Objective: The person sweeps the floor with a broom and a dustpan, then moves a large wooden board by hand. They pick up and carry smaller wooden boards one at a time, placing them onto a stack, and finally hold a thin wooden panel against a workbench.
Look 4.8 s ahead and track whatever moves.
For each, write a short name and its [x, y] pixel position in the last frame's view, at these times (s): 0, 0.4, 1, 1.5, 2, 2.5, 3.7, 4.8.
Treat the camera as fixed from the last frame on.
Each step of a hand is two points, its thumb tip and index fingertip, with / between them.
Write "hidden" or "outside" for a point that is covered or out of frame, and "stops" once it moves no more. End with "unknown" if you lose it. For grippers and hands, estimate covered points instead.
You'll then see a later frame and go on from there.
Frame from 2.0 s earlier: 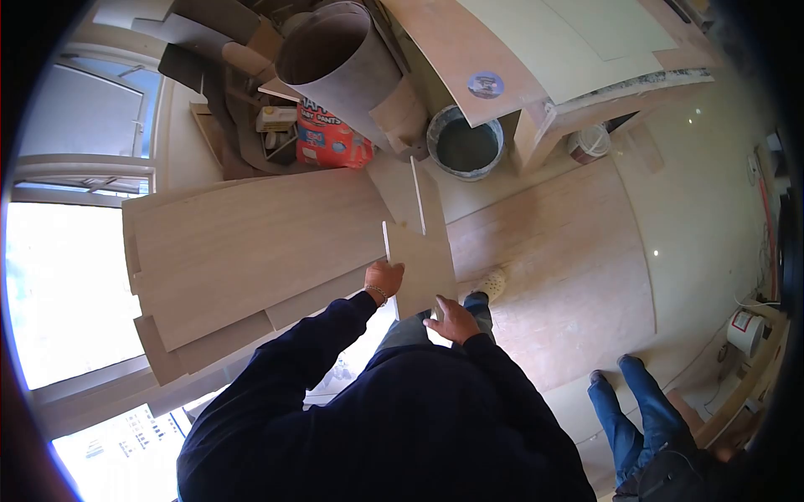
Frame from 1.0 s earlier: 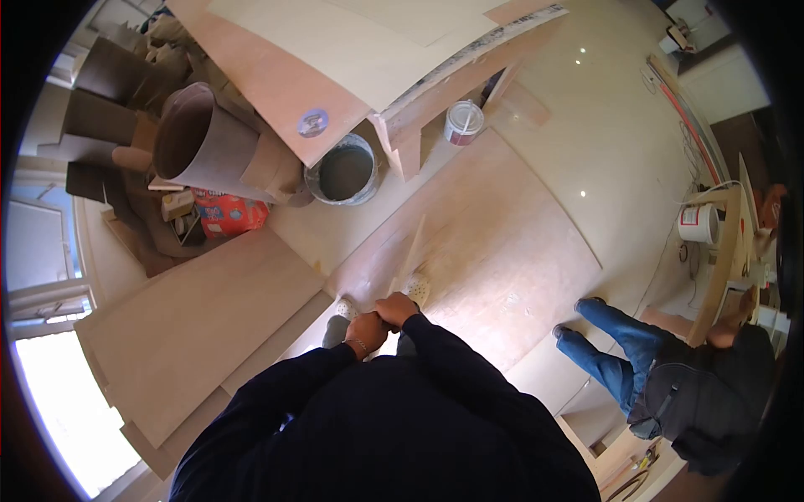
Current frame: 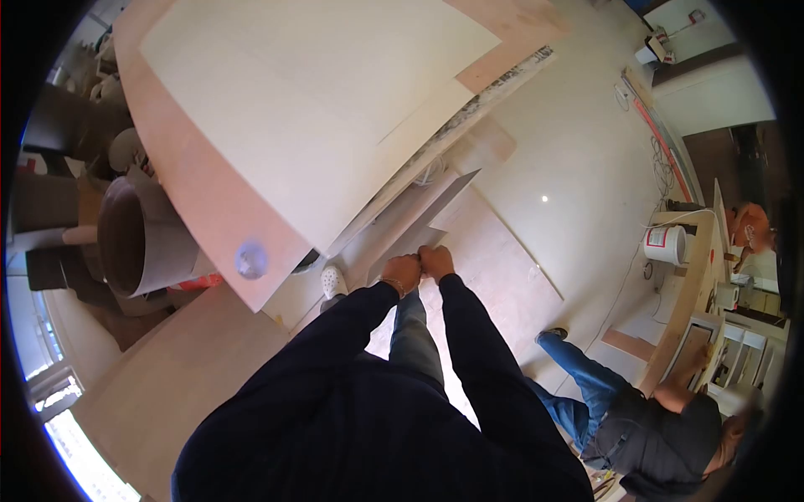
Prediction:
narrow notched wooden board: [421, 226] [407, 213] [396, 223] [387, 220] [387, 220] [387, 220] hidden hidden
left hand: [421, 270]/[415, 266] [418, 239]/[412, 237] [374, 244]/[368, 239] [371, 318]/[352, 299] [344, 461]/[341, 447] [280, 459]/[288, 450] [187, 498]/[188, 492] [187, 497]/[187, 492]
right hand: [420, 256]/[425, 257] [416, 220]/[421, 230] [483, 279]/[488, 294] [464, 314]/[466, 321] [367, 386]/[384, 365] [290, 381]/[304, 364] [233, 380]/[240, 368] [234, 387]/[243, 377]

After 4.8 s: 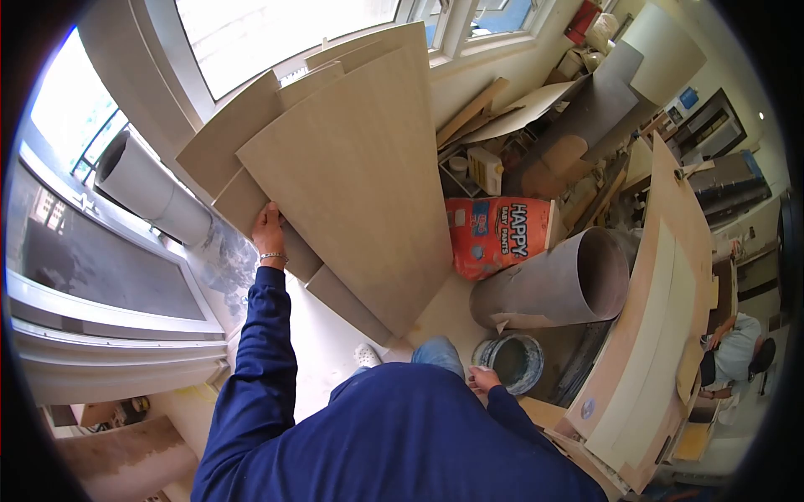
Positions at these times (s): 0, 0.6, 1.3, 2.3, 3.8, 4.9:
large rectangular wooden panel: [358, 188] [345, 191] [332, 200] [352, 217] [457, 294] [336, 402]
left hand: [272, 204]/[277, 204] [276, 201]/[278, 200] [282, 203]/[278, 209] [323, 229]/[307, 227] [306, 482]/[318, 461] outside/[174, 495]
right hand: [472, 367]/[471, 370] [463, 203]/[461, 210] [427, 111]/[421, 116] [462, 114]/[450, 122] [587, 375]/[598, 356] [447, 471]/[450, 452]

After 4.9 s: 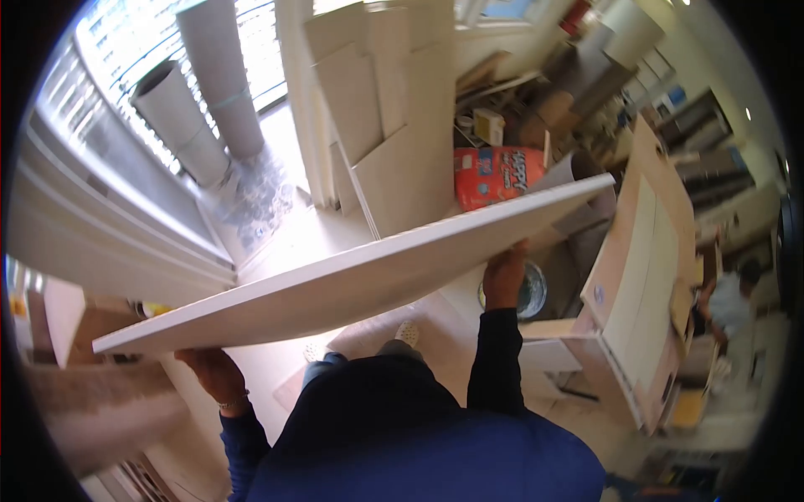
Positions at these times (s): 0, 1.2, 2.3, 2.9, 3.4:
large rectangular wooden panel: [371, 279] [585, 388] [604, 350] [624, 320] [631, 322]
left hand: [190, 351]/[185, 327] [575, 298]/[571, 300] [602, 292]/[596, 290] [619, 268]/[603, 269] [623, 254]/[610, 262]
right hand: [512, 248]/[510, 235] [586, 484]/[588, 471] [632, 415]/[628, 410] [649, 387]/[641, 388] [650, 378]/[642, 375]

